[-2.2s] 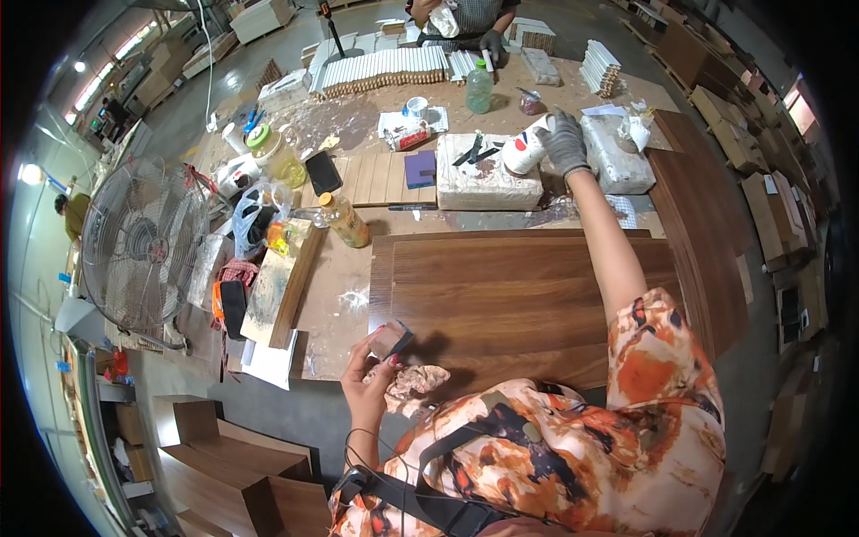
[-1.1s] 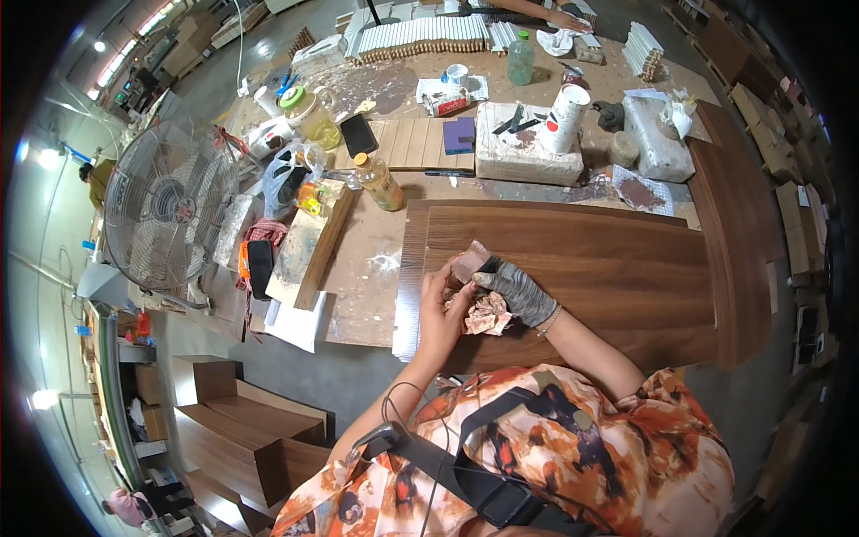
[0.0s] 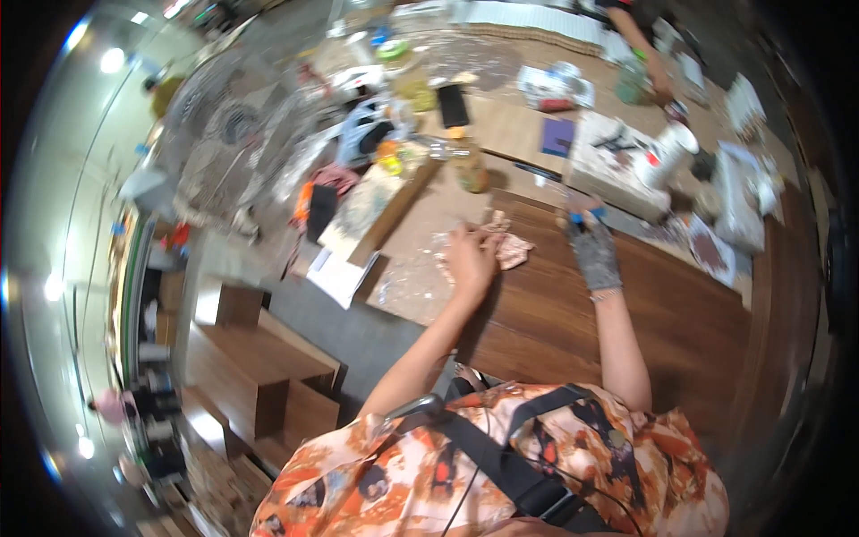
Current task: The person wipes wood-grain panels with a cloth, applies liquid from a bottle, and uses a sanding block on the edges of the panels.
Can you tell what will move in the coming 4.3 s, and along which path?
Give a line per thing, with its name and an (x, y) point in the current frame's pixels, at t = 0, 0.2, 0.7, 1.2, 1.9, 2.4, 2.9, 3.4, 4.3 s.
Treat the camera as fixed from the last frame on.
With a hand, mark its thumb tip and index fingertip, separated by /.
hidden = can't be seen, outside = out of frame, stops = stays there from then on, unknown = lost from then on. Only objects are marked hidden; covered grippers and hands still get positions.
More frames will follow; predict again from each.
blue sanding block: (581, 211) (582, 210) (594, 204) (589, 200) (717, 281) (757, 319) (748, 302) stops
pink patterned cloth: (499, 247) (482, 253) (351, 254) (379, 354) (412, 399) (435, 390) (410, 374) (310, 292) (454, 269)
brown wood-grain panel: (611, 322) (611, 322) (611, 322) (611, 322) (611, 322) (591, 295) (567, 291) (577, 274) (585, 285)
left hand: (499, 237)/(489, 238) (503, 239)/(492, 239) (369, 227)/(362, 225) (385, 326)/(384, 326) (463, 337)/(456, 332) (472, 349)/(446, 371) (435, 330)/(419, 357) (318, 268)/(304, 249) (476, 258)/(468, 242)
right hand: (585, 217)/(581, 199) (584, 213)/(586, 193) (599, 206)/(598, 190) (592, 200)/(588, 194) (712, 277)/(709, 281) (735, 308)/(733, 321) (737, 298)/(735, 313) (738, 301)/(736, 319) (744, 296)/(740, 312)

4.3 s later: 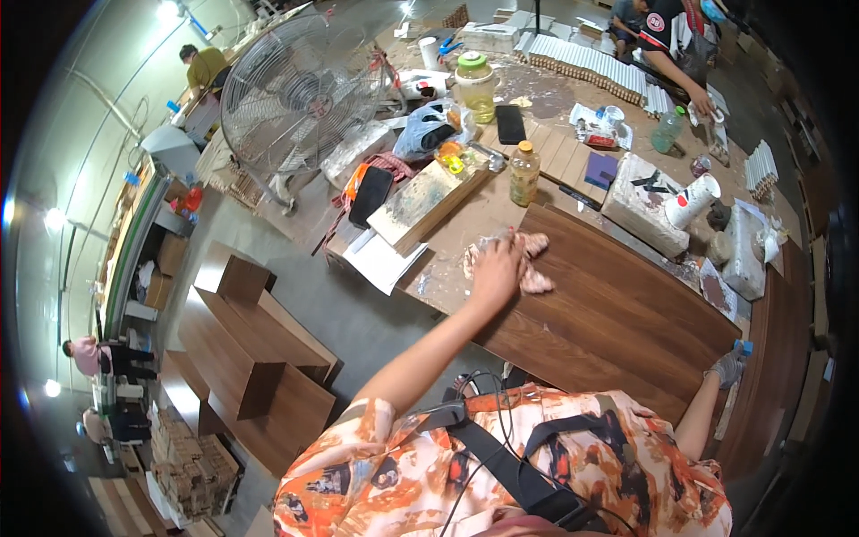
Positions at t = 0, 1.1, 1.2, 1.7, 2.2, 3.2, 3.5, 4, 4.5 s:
blue sanding block: (742, 348) (747, 333) (747, 333) (743, 340) (684, 267) (623, 215) (621, 217) (623, 236) (634, 278)
pink patterned cloth: (519, 260) (293, 333) (269, 325) (394, 327) (411, 329) (463, 363) (458, 363) (436, 382) (445, 389)
left hand: (522, 264)/(516, 249) (273, 329)/(280, 332) (253, 322)/(248, 323) (376, 307)/(367, 292) (404, 304)/(406, 294) (462, 331)/(468, 344) (459, 333)/(462, 347) (439, 353)/(446, 359) (452, 364)/(457, 371)
right hand: (745, 342)/(738, 359) (734, 335)/(733, 347) (736, 335)/(736, 346) (732, 333)/(733, 342) (672, 275)/(680, 268) (633, 223)/(624, 215) (633, 228)/(623, 220) (631, 245)/(624, 238) (639, 286)/(634, 280)

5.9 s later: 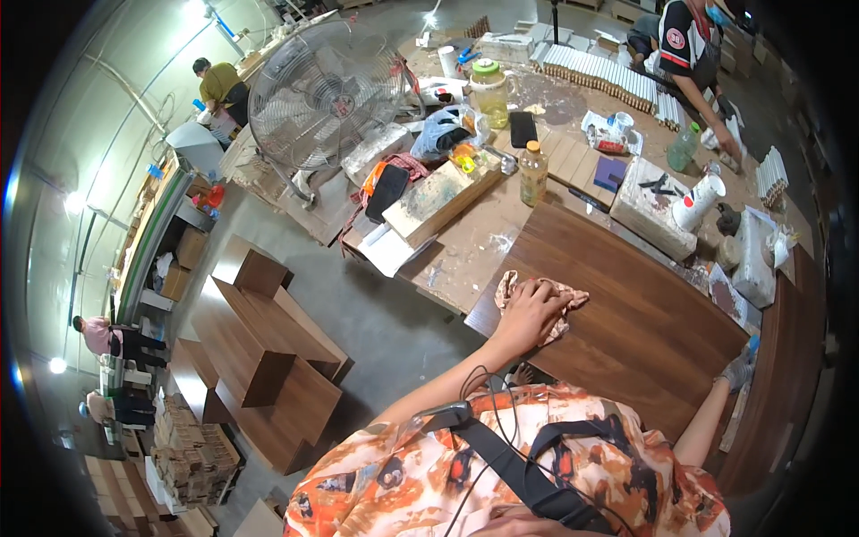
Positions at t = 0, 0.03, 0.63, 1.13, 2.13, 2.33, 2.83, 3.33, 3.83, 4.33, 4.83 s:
blue sanding block: (750, 346) (751, 347) (755, 346) (755, 351) (746, 348) (728, 361) (502, 336) (468, 340) (512, 365) (449, 318) (510, 286)
pink patterned cloth: (545, 303) (546, 303) (544, 304) (545, 304) (528, 304) (523, 309) (418, 303) (417, 321) (422, 327) (403, 323) (384, 315)
left hand: (558, 314)/(571, 294) (559, 314)/(572, 295) (560, 316)/(569, 297) (560, 317)/(568, 297) (536, 338)/(553, 302) (519, 336)/(540, 320) (412, 309)/(421, 307) (408, 323)/(418, 323) (410, 323)/(421, 323) (402, 317)/(405, 314) (374, 305)/(377, 312)
right hand: (755, 338)/(755, 352) (755, 339)/(755, 354) (753, 339)/(751, 356) (752, 344)/(747, 361) (746, 346)/(746, 349) (725, 367)/(726, 362) (492, 352)/(520, 344) (457, 346)/(478, 344) (501, 367)/(522, 371) (446, 331)/(471, 320) (509, 307)/(535, 292)

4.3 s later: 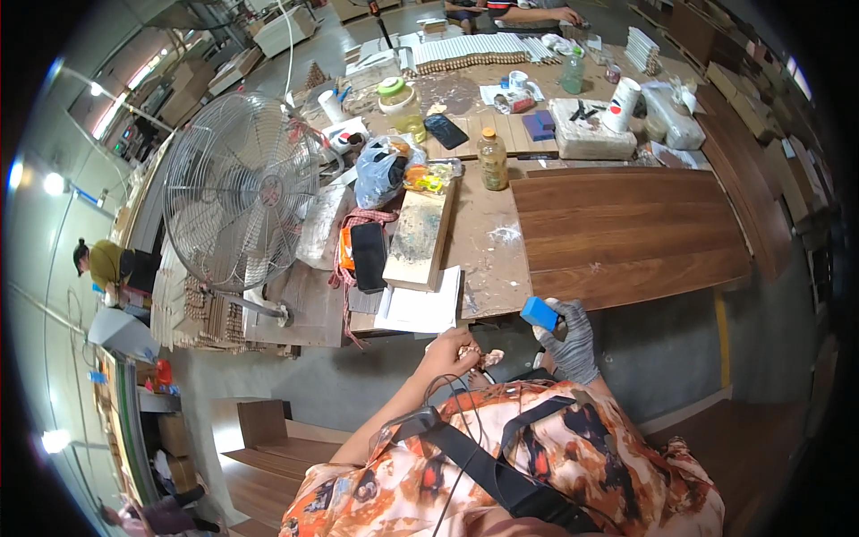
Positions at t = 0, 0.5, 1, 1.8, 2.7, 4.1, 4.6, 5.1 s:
blue sanding block: (540, 314) (565, 253) (622, 147) (645, 154) (636, 155) stops
pink patterned cloth: (479, 358) (455, 365) (492, 337) (570, 252) (578, 253) (541, 207) (497, 94) (476, 135)
left hand: (475, 354)/(473, 350) (439, 363)/(446, 367) (475, 332)/(481, 336) (583, 271)/(586, 253) (568, 242)/(549, 210) (324, 266)/(377, 241) (298, 413)/(322, 393) (301, 473)/(311, 469)
right hand: (536, 330)/(550, 305) (567, 272)/(575, 247) (626, 158)/(627, 147) (631, 160)/(638, 154) (577, 268)/(560, 231) (534, 224)/(527, 203) (495, 103)/(496, 83) (484, 138)/(474, 120)

